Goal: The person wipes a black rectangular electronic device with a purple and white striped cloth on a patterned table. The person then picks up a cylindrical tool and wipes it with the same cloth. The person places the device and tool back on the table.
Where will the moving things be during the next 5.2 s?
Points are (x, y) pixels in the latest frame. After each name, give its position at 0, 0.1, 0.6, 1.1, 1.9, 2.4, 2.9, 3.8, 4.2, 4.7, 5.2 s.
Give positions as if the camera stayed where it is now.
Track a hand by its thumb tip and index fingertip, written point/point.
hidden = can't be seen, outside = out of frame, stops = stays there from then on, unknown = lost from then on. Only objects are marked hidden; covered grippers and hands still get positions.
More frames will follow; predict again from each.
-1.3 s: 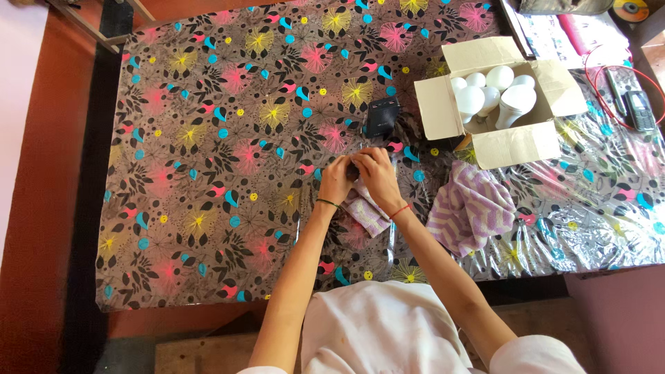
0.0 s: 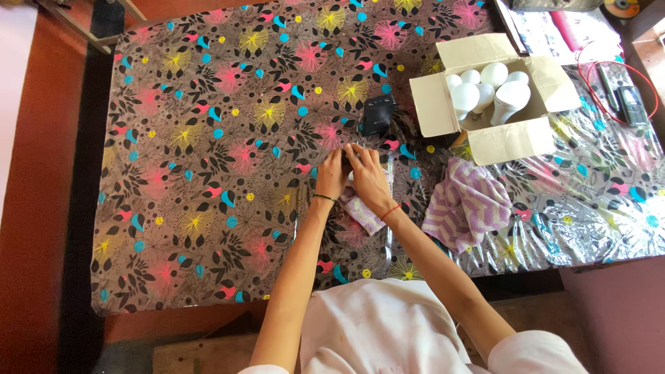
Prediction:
black rectangular device with yellow label: (346, 163) (344, 162) (344, 163) (346, 161) (347, 164) (349, 165) (322, 162) (385, 173) (389, 175) (365, 160) (358, 155)
small folded purple and white cloth: (363, 208) (362, 207) (362, 211) (363, 210) (364, 211) (365, 208) (357, 193) (371, 198) stops
large purple and white zigzag cloth: (467, 205) (467, 205) (467, 205) (467, 205) (467, 205) (467, 205) (467, 205) (469, 202) (457, 192) (437, 193) (436, 191)
left hand: (347, 165)/(346, 148) (345, 164)/(346, 149) (344, 160)/(344, 149) (351, 161)/(345, 151) (347, 165)/(346, 155) (350, 169)/(343, 152) (328, 160)/(319, 155) (399, 186)/(388, 164) (399, 187)/(391, 163) (376, 164)/(369, 155) (349, 150)/(348, 142)
right hand: (355, 173)/(347, 144) (358, 177)/(349, 150) (356, 176)/(345, 150) (363, 175)/(350, 153) (349, 166)/(346, 160) (357, 152)/(357, 148) (346, 196)/(344, 185) (456, 183)/(455, 177) (433, 172)/(436, 161) (408, 173)/(409, 163) (379, 185)/(372, 164)

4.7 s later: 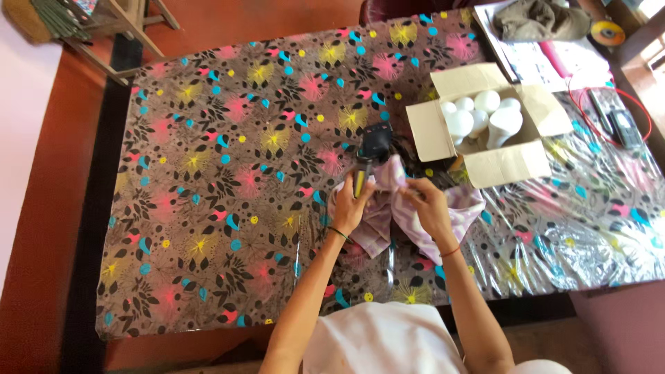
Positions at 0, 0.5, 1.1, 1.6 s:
black rectangular device with yellow label: (361, 180) (353, 175) (374, 203) (372, 197)
left hand: (371, 184)/(365, 174) (345, 171)/(343, 163) (365, 183)/(367, 171) (365, 182)/(365, 172)
right hand: (402, 192)/(403, 182) (373, 203)/(366, 183) (386, 185)/(376, 165) (382, 177)/(375, 158)

